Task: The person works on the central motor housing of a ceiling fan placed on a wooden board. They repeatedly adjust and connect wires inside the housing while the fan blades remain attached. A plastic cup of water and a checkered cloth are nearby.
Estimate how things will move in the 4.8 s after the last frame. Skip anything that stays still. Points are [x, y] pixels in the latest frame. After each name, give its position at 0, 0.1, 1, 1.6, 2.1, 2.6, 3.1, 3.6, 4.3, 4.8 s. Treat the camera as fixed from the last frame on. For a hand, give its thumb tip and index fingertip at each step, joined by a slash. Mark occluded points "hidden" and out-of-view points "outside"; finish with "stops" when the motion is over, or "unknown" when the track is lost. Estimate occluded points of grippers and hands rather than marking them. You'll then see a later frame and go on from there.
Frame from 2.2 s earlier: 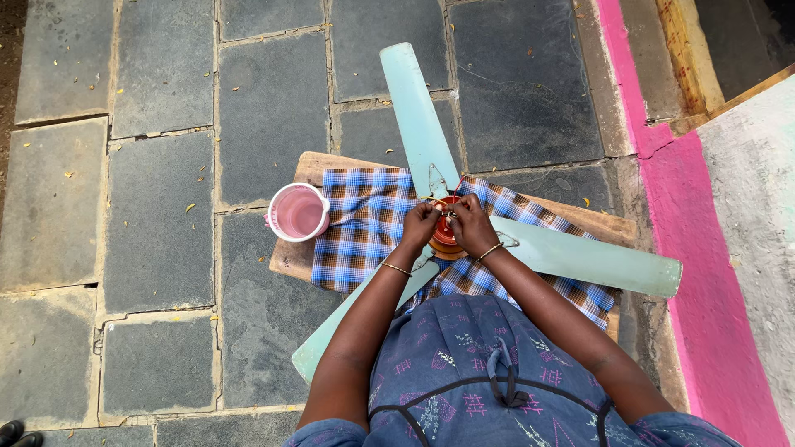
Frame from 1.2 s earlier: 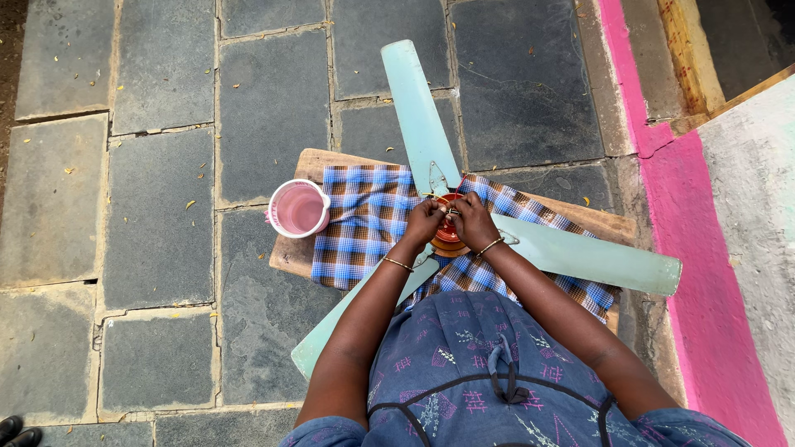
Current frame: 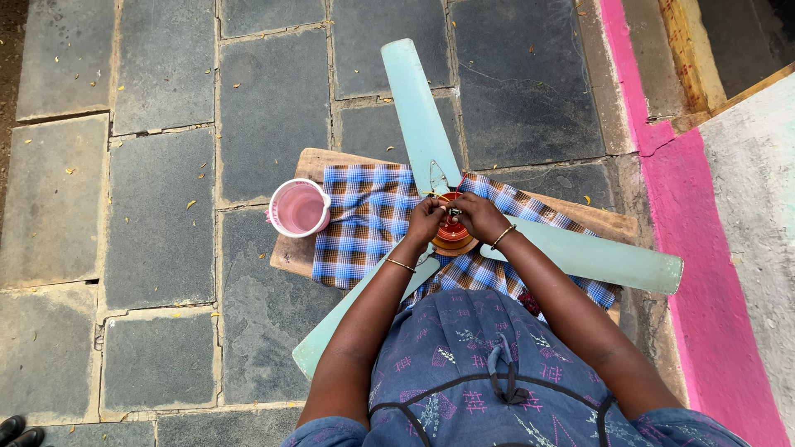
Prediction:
left hand: [443, 206]/[447, 206] [443, 206]/[446, 206] [443, 204]/[441, 214] [444, 201]/[443, 216] [447, 201]/[438, 219] [448, 201]/[442, 217] [445, 205]/[445, 215] [444, 205]/[448, 209] [444, 206]/[443, 214] [443, 209]/[451, 203]

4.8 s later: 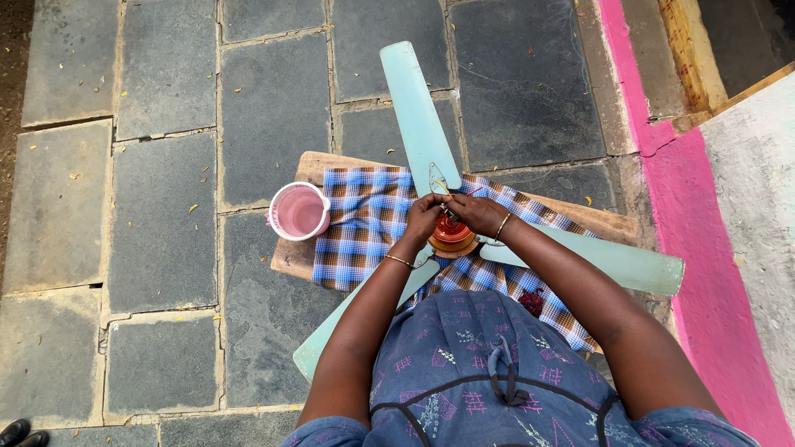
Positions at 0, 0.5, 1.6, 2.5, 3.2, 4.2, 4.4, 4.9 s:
left hand: [442, 206]/[449, 200] [446, 198]/[446, 206] [439, 198]/[440, 201] [444, 196]/[447, 200] [446, 195]/[448, 197] [445, 195]/[446, 195] [437, 191]/[437, 194] [424, 176]/[438, 181]
right hand: [457, 217]/[447, 202] [454, 219]/[449, 204] [457, 216]/[443, 198] [454, 216]/[448, 198] [448, 191]/[450, 189] [452, 192]/[454, 188] [453, 190]/[454, 185] [437, 199]/[438, 188]

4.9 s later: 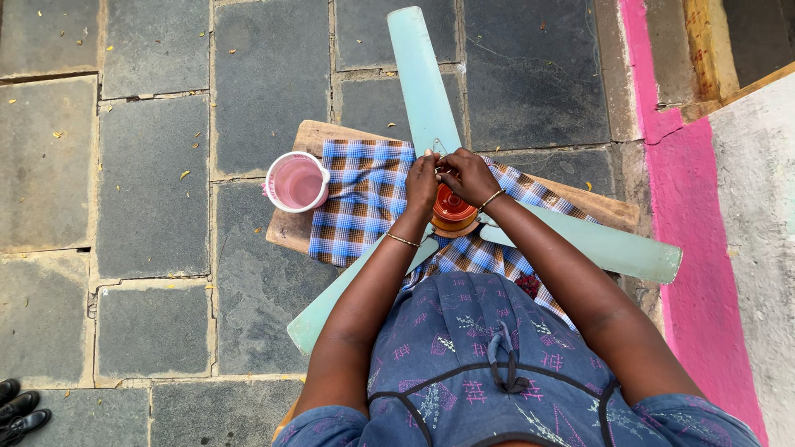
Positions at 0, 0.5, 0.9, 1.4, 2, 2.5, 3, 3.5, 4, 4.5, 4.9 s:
left hand: [427, 152]/[441, 159] [442, 143]/[445, 142] [449, 188]/[434, 179] [462, 197]/[445, 192] [461, 196]/[449, 189] [464, 195]/[452, 190] [467, 197]/[458, 180] [469, 202]/[474, 187] [470, 201]/[475, 190] [472, 197]/[465, 188] [470, 198]/[465, 184]
right hand: [440, 177]/[440, 166] [445, 165]/[449, 156] [455, 166]/[453, 162] [447, 172]/[447, 171] [448, 173]/[442, 170] [456, 176]/[447, 176] [457, 181]/[452, 180] stops

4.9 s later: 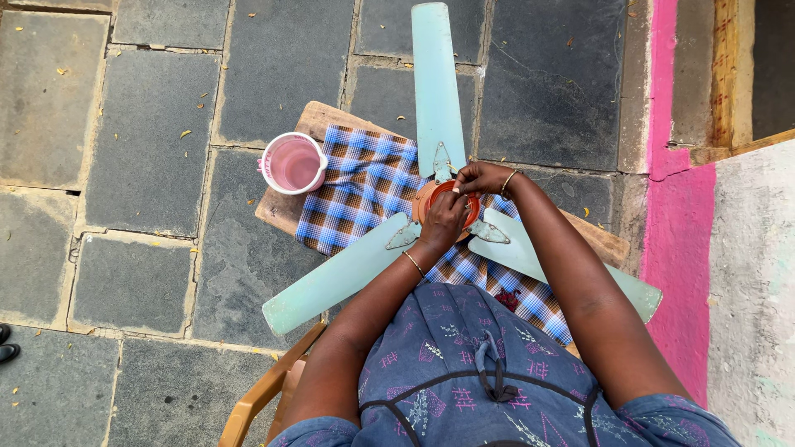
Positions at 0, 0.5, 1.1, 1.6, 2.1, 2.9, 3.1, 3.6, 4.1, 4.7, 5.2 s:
right hand: [458, 191]/[458, 192] [454, 188]/[455, 192] [454, 187]/[460, 190] [456, 183]/[454, 190] [460, 187]/[458, 190] [457, 186]/[456, 189] [459, 188]/[455, 189] [454, 188]/[456, 192] [460, 184]/[452, 189] [467, 208]/[468, 206] [471, 202]/[471, 200]

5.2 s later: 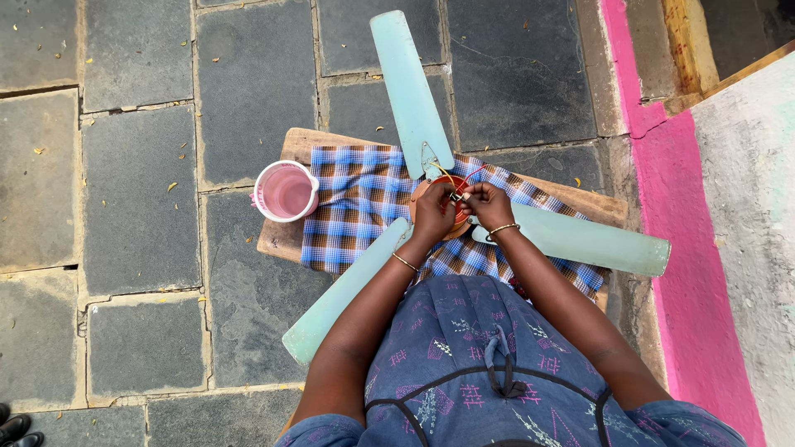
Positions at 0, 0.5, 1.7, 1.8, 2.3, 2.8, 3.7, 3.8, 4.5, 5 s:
left hand: [452, 203]/[452, 192] [446, 189]/[444, 188] [442, 179]/[438, 191] [446, 180]/[440, 192] [442, 184]/[447, 182] [444, 183]/[441, 191] [439, 186]/[444, 188] [439, 185]/[442, 189] [420, 168]/[422, 185] [440, 187]/[442, 185]
right hand: [467, 195]/[466, 193] [453, 199]/[456, 197] [458, 198]/[449, 187] [458, 198]/[448, 188] [455, 202]/[447, 186] [454, 199]/[445, 183] [455, 201]/[441, 186] [454, 200]/[444, 185] [458, 200]/[451, 191] [480, 191]/[470, 185]

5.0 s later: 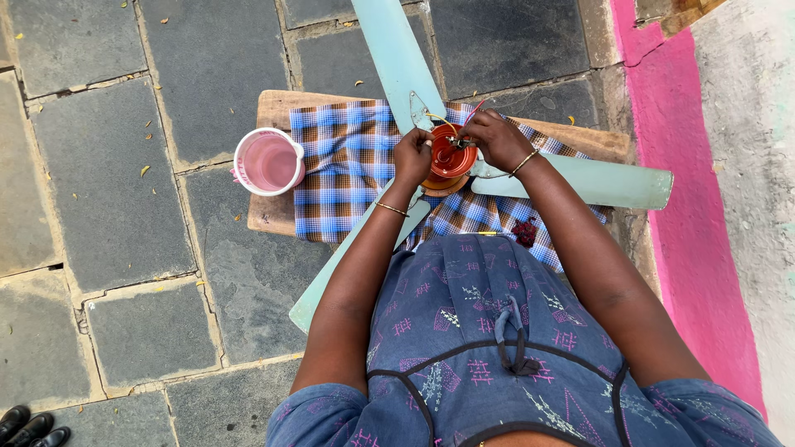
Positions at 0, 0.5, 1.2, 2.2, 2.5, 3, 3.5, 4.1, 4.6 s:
left hand: [429, 142]/[431, 140] [445, 137]/[448, 131] [447, 145]/[449, 133] [432, 134]/[435, 142] [427, 134]/[431, 151] [430, 133]/[430, 142] [429, 143]/[433, 139] [433, 134]/[430, 144] [432, 133]/[439, 133]
right hand: [471, 142]/[461, 136] [471, 139]/[458, 134] [464, 147]/[466, 134] [435, 148]/[438, 135] [435, 159]/[436, 140] [444, 155]/[431, 144] [445, 156]/[431, 141] [448, 155]/[434, 142] [451, 155]/[439, 140]

